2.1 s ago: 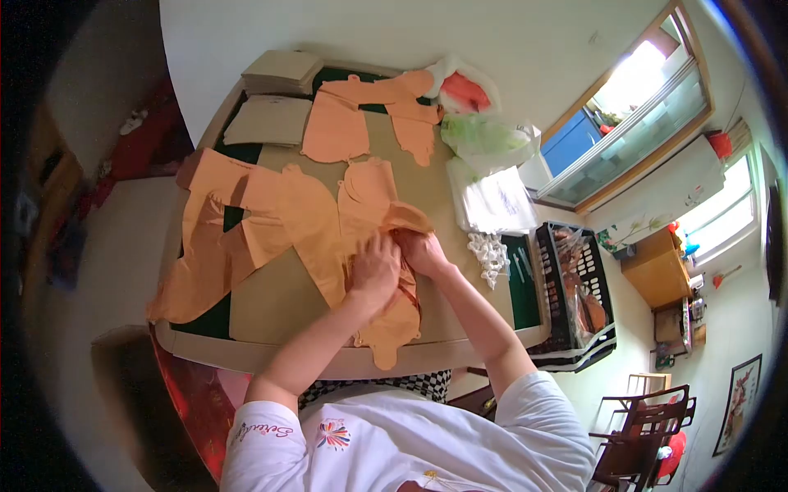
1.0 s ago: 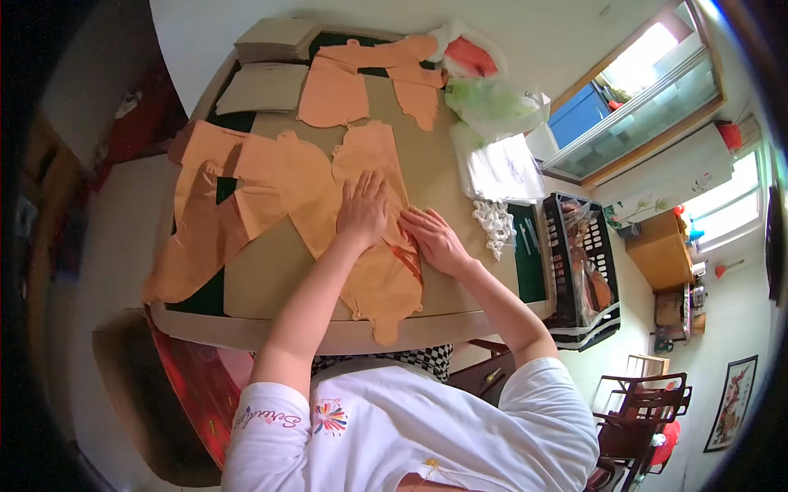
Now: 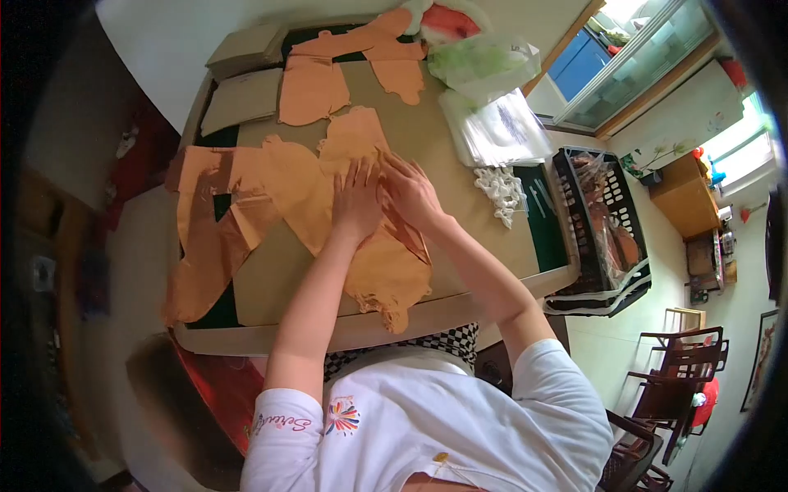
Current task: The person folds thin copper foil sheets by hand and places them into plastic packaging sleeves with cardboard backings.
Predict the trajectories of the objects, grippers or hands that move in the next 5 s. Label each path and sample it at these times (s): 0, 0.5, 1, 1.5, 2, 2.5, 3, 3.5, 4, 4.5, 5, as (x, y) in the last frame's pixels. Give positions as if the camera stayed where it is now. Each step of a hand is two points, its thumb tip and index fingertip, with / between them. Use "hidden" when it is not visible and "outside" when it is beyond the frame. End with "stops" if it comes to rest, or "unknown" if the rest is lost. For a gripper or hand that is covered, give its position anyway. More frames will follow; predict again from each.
copper foil balloon sheet: (369, 209) (365, 205) (360, 205) (356, 217) (365, 217) (362, 216) (365, 216) (362, 213) (369, 212) stops
left hand: (378, 186)/(373, 163) (385, 169)/(390, 147) (331, 137)/(329, 123) (341, 275)/(339, 256) (383, 313)/(390, 284) (381, 321)/(382, 289) (292, 206)/(297, 206) (305, 187)/(301, 190) (346, 176)/(349, 172) (357, 190)/(347, 168) (330, 191)/(327, 174)
right hand: (397, 185)/(385, 163) (388, 184)/(384, 162) (387, 187)/(382, 162) (384, 180)/(382, 160) (385, 180)/(383, 160) (383, 178)/(382, 159) (379, 182)/(379, 163) (375, 188)/(375, 166) (378, 186)/(378, 162) (384, 175)/(388, 148) (377, 185)/(380, 160)

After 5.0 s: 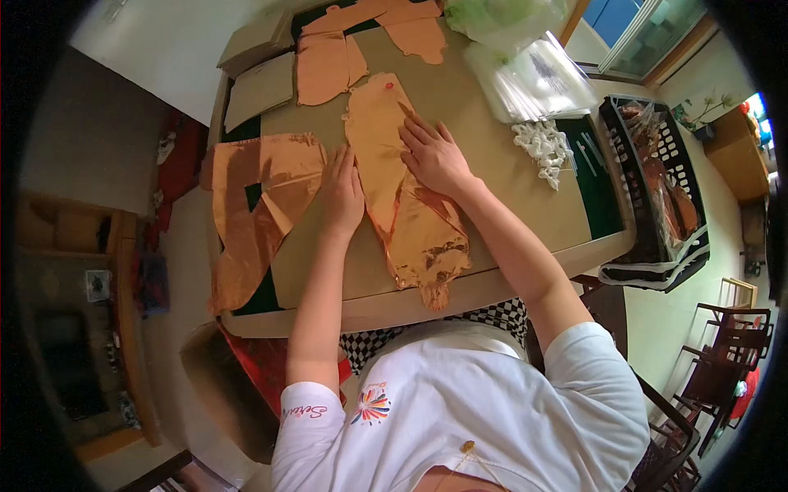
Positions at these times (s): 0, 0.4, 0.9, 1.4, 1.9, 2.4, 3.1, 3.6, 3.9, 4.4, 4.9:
left hand: (355, 166)/(351, 149) (362, 164)/(353, 144) (372, 209)/(370, 181) (379, 209)/(376, 180) (400, 284)/(399, 244) (424, 307)/(431, 275) (372, 164)/(368, 145) (386, 233)/(385, 201) (389, 266)/(389, 230) (391, 154)/(390, 131) (393, 154)/(390, 132)
right hand: (405, 154)/(405, 127) (406, 154)/(405, 128) (407, 154)/(406, 130) (409, 153)/(407, 129) (408, 152)/(407, 128) (408, 150)/(406, 127) (405, 153)/(404, 126) (403, 157)/(404, 131) (403, 157)/(403, 130) (403, 156)/(402, 128) (450, 231)/(434, 199)

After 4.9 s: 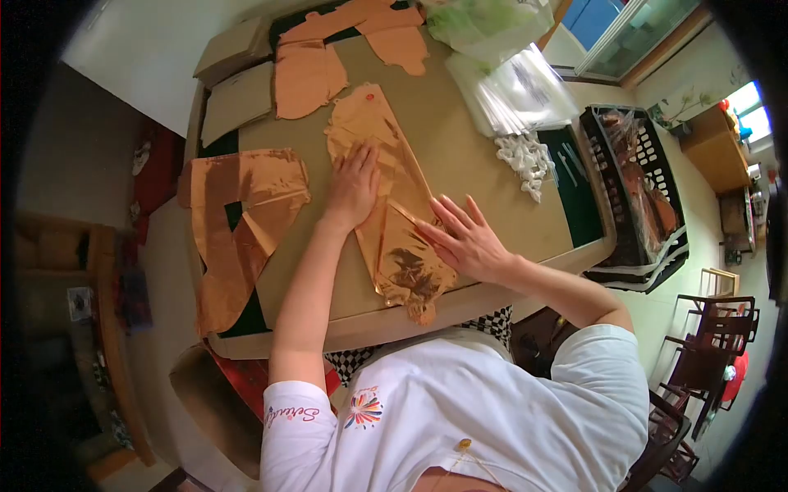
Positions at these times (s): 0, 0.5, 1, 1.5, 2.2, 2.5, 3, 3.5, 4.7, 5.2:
copper foil balloon sheet: (392, 199) (384, 196) hidden hidden (377, 157) (377, 157) (377, 157) (374, 152) (395, 223) (396, 230)
cardboard backing card: (239, 101) (239, 101) (239, 101) (239, 100) (362, 200) (394, 217) (389, 219) (393, 218) (393, 224) (386, 228)
left hand: (376, 170)/(372, 147) (362, 162)/(359, 138) (255, 127)/(255, 109) (253, 121)/(252, 117) (398, 235)/(399, 209) (388, 243)/(380, 212) (389, 242)/(379, 209) (393, 243)/(381, 209) (392, 255)/(379, 218) (390, 265)/(380, 228)
right hand: (435, 247)/(419, 216) (384, 155)/(381, 129) unknown

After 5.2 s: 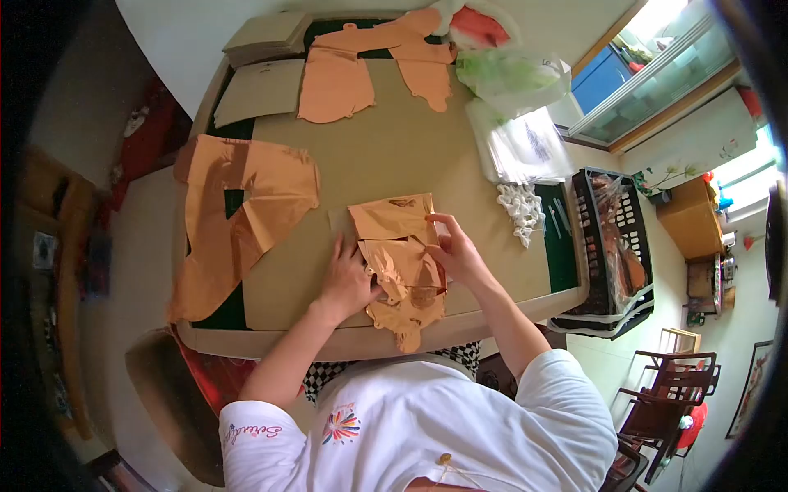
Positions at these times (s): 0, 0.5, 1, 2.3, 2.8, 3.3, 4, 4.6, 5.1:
copper foil balloon sheet: (398, 252) (401, 257) (396, 261) (403, 260) (399, 248) (394, 219) (389, 215) (390, 210) (390, 205)
cardboard backing card: (389, 248) (390, 248) (378, 258) (391, 250) (395, 238) (431, 237) (412, 284) (411, 282) (418, 283)
left hand: (385, 284)/(382, 247) (386, 281)/(383, 245) (352, 249)/(346, 219) (390, 239)/(383, 211) (385, 230)/(378, 202) (380, 204)/(373, 177) (405, 287)/(415, 255) (334, 238)/(347, 218) (396, 260)/(403, 231)
right hand: (427, 249)/(428, 221) (410, 205)/(401, 188) (402, 242)/(395, 216) (438, 283)/(442, 282) (432, 206)/(440, 203) (471, 216)/(478, 209) (459, 248)/(459, 231) (426, 266)/(424, 242) (412, 278)/(405, 252)

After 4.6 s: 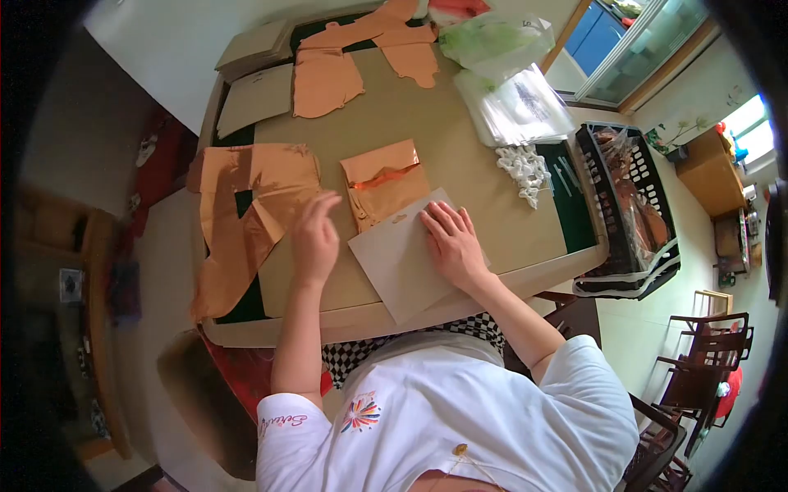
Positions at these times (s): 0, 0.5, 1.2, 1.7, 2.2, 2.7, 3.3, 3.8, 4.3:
copper foil balloon sheet: (385, 184) (387, 181) (386, 182) (386, 178) (384, 177) (384, 175) (403, 224) (412, 243) (402, 252)
left hand: (335, 218)/(345, 198) (400, 234)/(403, 204) (364, 128)/(349, 141) (375, 199)/(368, 196) (371, 197)/(366, 202) (369, 200)/(369, 202) (370, 231)/(376, 221) (373, 241)/(376, 231) (349, 239)/(338, 213)
right hand: (430, 236)/(425, 213) (418, 249)/(407, 224) (415, 246)/(409, 221) (417, 247)/(410, 221) (418, 248)/(416, 218) (408, 248)/(412, 219) (407, 250)/(410, 226) (436, 195)/(423, 181) (404, 242)/(390, 213)

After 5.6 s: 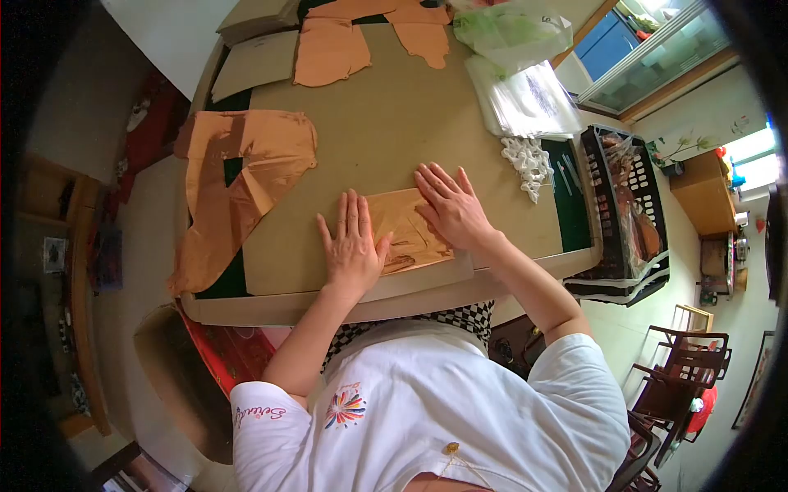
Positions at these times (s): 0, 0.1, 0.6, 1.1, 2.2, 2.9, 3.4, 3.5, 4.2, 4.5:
left hand: (386, 235)/(358, 196) (385, 235)/(358, 197) (347, 214)/(337, 197) (342, 196)/(337, 197) (391, 230)/(377, 194) (384, 229)/(377, 193) (390, 231)/(375, 190) (392, 232)/(378, 191) (396, 229)/(378, 189) (404, 234)/(388, 191)
right hand: (423, 206)/(419, 174) (428, 203)/(426, 172) (385, 200)/(381, 189) (387, 199)/(382, 190) (405, 191)/(401, 178) (444, 202)/(427, 184) (446, 252)/(427, 234) (448, 255)/(427, 238) (418, 207)/(412, 182) (411, 212)/(404, 184)

